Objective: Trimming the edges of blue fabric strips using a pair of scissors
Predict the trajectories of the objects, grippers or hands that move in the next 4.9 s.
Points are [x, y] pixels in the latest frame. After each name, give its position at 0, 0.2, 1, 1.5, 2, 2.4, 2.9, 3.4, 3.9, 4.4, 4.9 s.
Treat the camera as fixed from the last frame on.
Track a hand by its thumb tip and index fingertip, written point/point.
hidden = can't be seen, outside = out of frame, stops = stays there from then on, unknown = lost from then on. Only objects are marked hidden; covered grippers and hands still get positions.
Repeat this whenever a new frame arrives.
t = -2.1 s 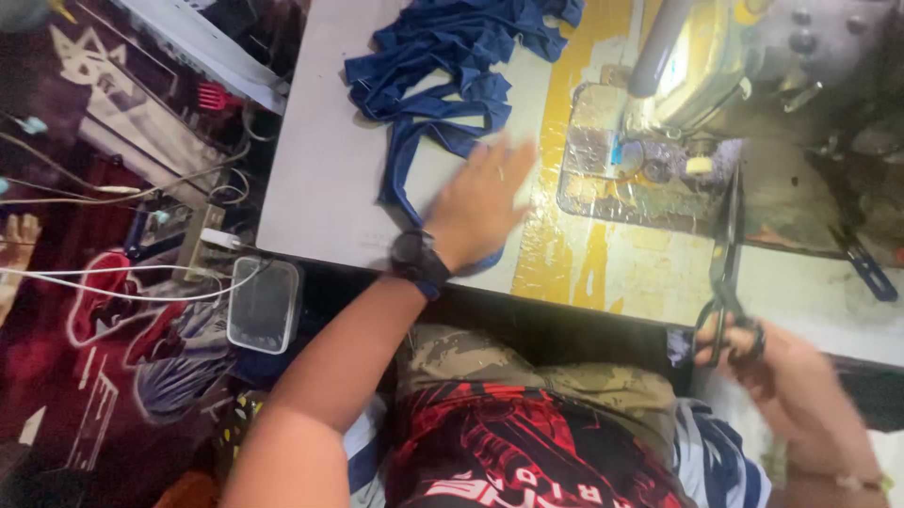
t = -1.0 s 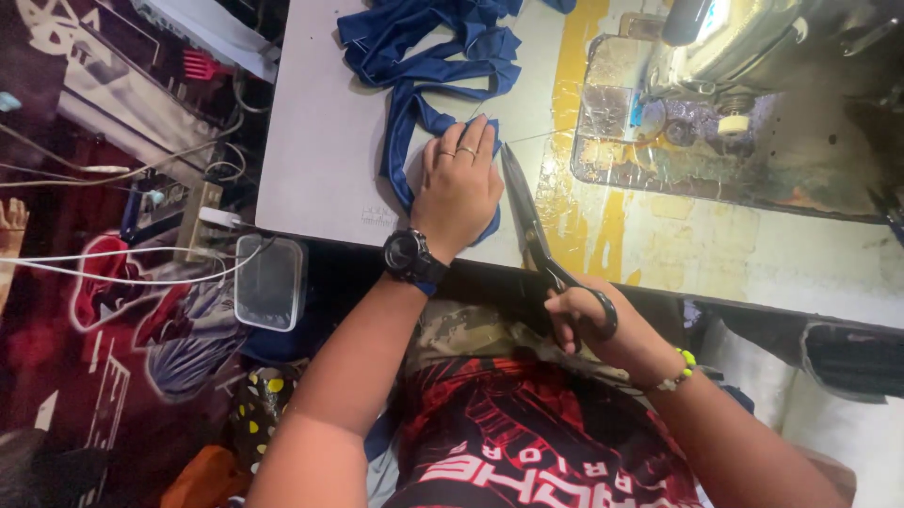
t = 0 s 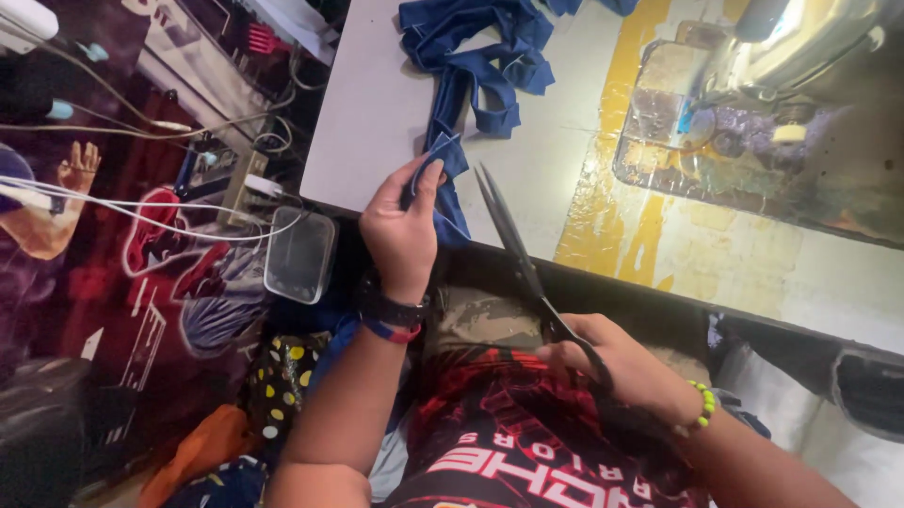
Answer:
large black scissors: [533, 285] [518, 280] [519, 280] [529, 276] [564, 275] [552, 304] [562, 302] [743, 348] [748, 269] [819, 309] [647, 312]
blue fabric strip loop: [445, 190] [447, 205] [462, 192] [484, 194] [475, 201] [493, 204] [503, 212] [506, 195] [587, 339] [621, 316] [583, 222]
blue fabric strip loop: [449, 102] [443, 116] [440, 138] [447, 150] [475, 156] [476, 176] [479, 177] [529, 130] stops
chain of blue fabric strips: [477, 49] [469, 59] [475, 85] [495, 78] [499, 88] [516, 104] [527, 109] [575, 20] stops
left hand: [436, 163]/[427, 158] [439, 183]/[429, 175] [464, 199]/[456, 194] [494, 201]/[482, 197] [463, 195]/[456, 193] [489, 214]/[483, 207] [496, 221]/[491, 218] [502, 116]/[509, 99] [575, 300]/[568, 318] [647, 308]/[648, 294] [583, 194]/[572, 207]
right hand: [536, 356]/[557, 371] [516, 345]/[536, 365] [512, 354]/[526, 366] [517, 350]/[536, 369] [542, 340]/[559, 359] [540, 373]/[567, 391] [546, 370]/[561, 398] [649, 371]/[671, 386] [636, 342]/[675, 352] [639, 328]/[686, 337] [616, 364]/[631, 375]

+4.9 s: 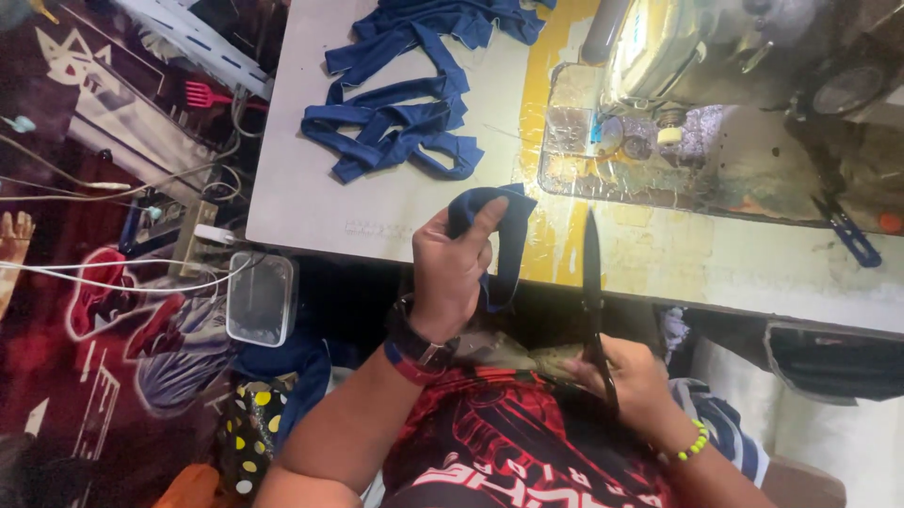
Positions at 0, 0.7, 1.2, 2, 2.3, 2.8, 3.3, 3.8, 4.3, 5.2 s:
large black scissors: [592, 310] [574, 304] [562, 296] [574, 305] [576, 314] [568, 313] [565, 313] [562, 303] [567, 310] [805, 371]
blue fabric strip loop: [506, 233] [514, 229] [530, 220] [517, 224] [491, 230] [489, 231] [499, 235] [509, 232] [519, 231] [769, 163]
left hand: [502, 207]/[494, 219] [506, 202]/[501, 210] [529, 203]/[525, 213] [522, 193]/[519, 193] [515, 209]/[515, 200] [507, 211]/[511, 201] [525, 212]/[525, 207] [531, 212]/[532, 209] [535, 217]/[536, 214] [608, 214]/[612, 166]
right hand: [568, 365]/[586, 374] [555, 359]/[572, 369] [544, 348]/[559, 356] [557, 361]/[577, 368] [565, 374]/[586, 379] [555, 374]/[580, 381] [556, 376]/[572, 379] [554, 365]/[574, 375] [557, 362]/[579, 377] [739, 417]/[752, 439]

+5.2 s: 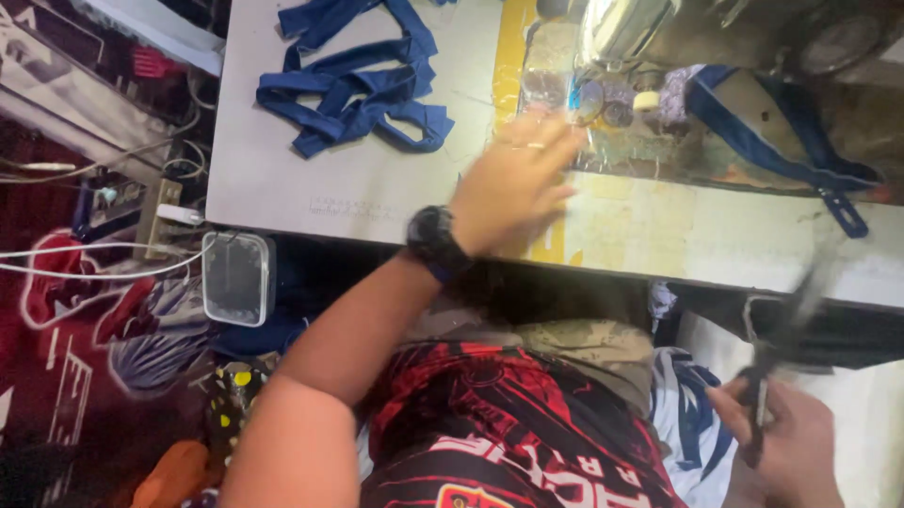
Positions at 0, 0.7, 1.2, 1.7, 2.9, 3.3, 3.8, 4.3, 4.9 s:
large black scissors: [780, 346] [578, 282] [601, 264] [554, 276] [519, 271] [527, 262] [486, 274] [476, 267] [531, 260]
blue fabric strip loop: [404, 123] [412, 127] [409, 126] [418, 129] [403, 129] [404, 136] [403, 142] stops
left hand: [580, 187]/[585, 135] [416, 137]/[427, 119] [418, 129]/[440, 123] [410, 144]/[429, 140] [413, 156]/[440, 148] [424, 161]/[426, 168] [420, 166]/[423, 166] [421, 168]/[420, 169] [468, 202]/[442, 186]
right hand: [711, 392]/[724, 412] [571, 348]/[625, 357] [588, 332]/[625, 356] [549, 337]/[584, 363] [523, 331]/[544, 363] [525, 314]/[547, 348] [499, 334]/[523, 361] [487, 325]/[510, 352] [526, 321]/[546, 356]

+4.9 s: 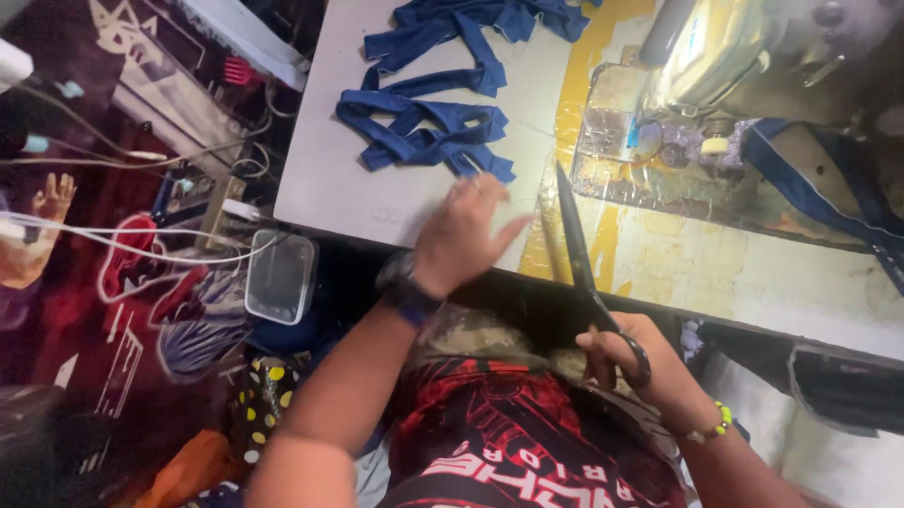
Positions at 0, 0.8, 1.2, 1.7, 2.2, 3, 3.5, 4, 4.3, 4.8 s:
large black scissors: [586, 282] [604, 298] [594, 298] [585, 308] [590, 314] [567, 308] [595, 295] [526, 262] [533, 271] [566, 303]
blue fabric strip loop: [470, 158] [475, 167] [460, 170] [491, 188] [496, 191] [495, 199] [481, 207] [476, 228] [481, 227] [455, 210]
chain of blue fabric strips: [445, 56] [445, 56] [445, 56] [435, 124] [439, 123] [449, 124] [445, 101] [440, 73] [435, 76] [443, 84]
left hand: [531, 221]/[506, 204] [473, 151]/[481, 168] [465, 199]/[472, 186] [493, 199]/[529, 186] [506, 207]/[540, 191] [509, 212]/[553, 205] [525, 231]/[546, 219] [530, 253]/[535, 236] [542, 273]/[543, 255] [472, 203]/[439, 237]
right hand: [578, 341]/[594, 377] [581, 365]/[603, 393] [583, 372]/[604, 393] [575, 371]/[607, 381] [590, 377]/[626, 385] [592, 398]/[617, 409] [586, 392]/[568, 385] [508, 340]/[506, 334] [514, 360]/[504, 349] [547, 378]/[549, 378]

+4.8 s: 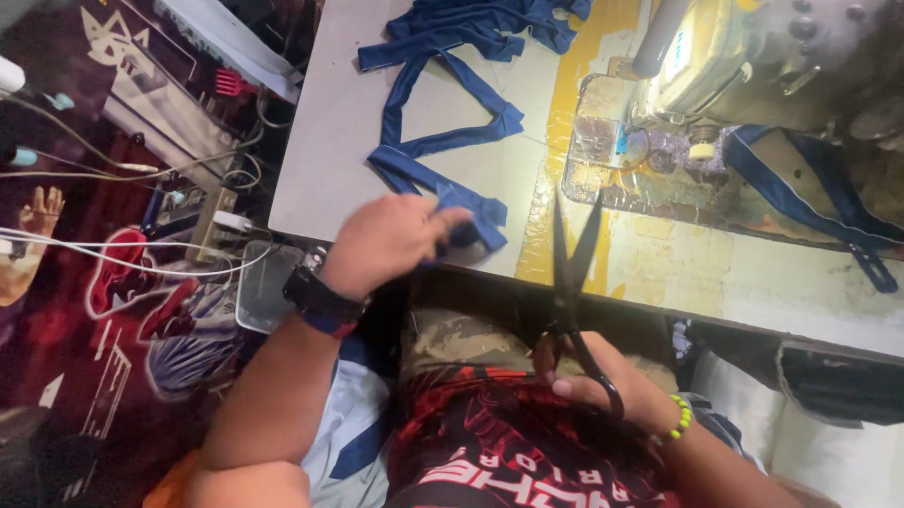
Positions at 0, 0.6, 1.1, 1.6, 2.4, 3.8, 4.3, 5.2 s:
large black scissors: [566, 308] [585, 307] [522, 329] [514, 332] [532, 322] [539, 319] [521, 336] [510, 334]
blue fabric strip loop: [455, 219] [460, 96] [415, 238] [423, 242] [434, 236] [440, 233] [419, 262] [409, 266]
chain of blue fabric strips: [452, 96] [486, 70] [462, 159] [457, 166] [466, 157] [470, 152] [460, 162] [455, 161]
left hand: [472, 212]/[438, 246] [461, 49]/[426, 49] [412, 229]/[412, 241] [426, 243]/[423, 254] [431, 240]/[437, 241] [429, 239]/[435, 240] [401, 259]/[423, 260] [392, 262]/[415, 264]
right hand: [552, 382]/[552, 382] [566, 368]/[573, 383] [532, 403]/[557, 415] [515, 403]/[547, 416] [532, 392]/[573, 384] [525, 371]/[567, 381] [545, 413]/[579, 420] [531, 408]/[565, 409]

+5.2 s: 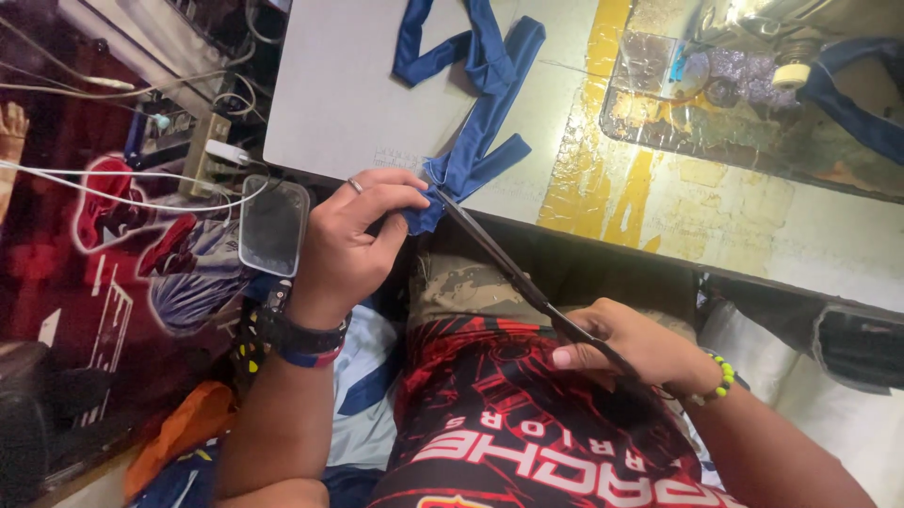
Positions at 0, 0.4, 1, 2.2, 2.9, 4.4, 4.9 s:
large black scissors: [530, 288] [663, 244] [800, 194] [603, 257] [611, 273] outside [718, 301]
blue fabric strip loop: [421, 209] [467, 217] [596, 250] [612, 158] [613, 160] outside [854, 130]
chain of blue fabric strips: [480, 82] [479, 15] stops
left hand: [402, 204]/[428, 206] [449, 227]/[476, 197] [600, 246]/[588, 253] [610, 153]/[586, 138] [624, 151]/[614, 130] outside/[875, 105] [581, 354]/[595, 328]
right hand: [549, 367]/[585, 370] [582, 322]/[594, 309] [611, 271]/[651, 302] [572, 297]/[586, 308] [581, 330]/[597, 333] [847, 406]/[854, 435] [680, 351]/[706, 357]

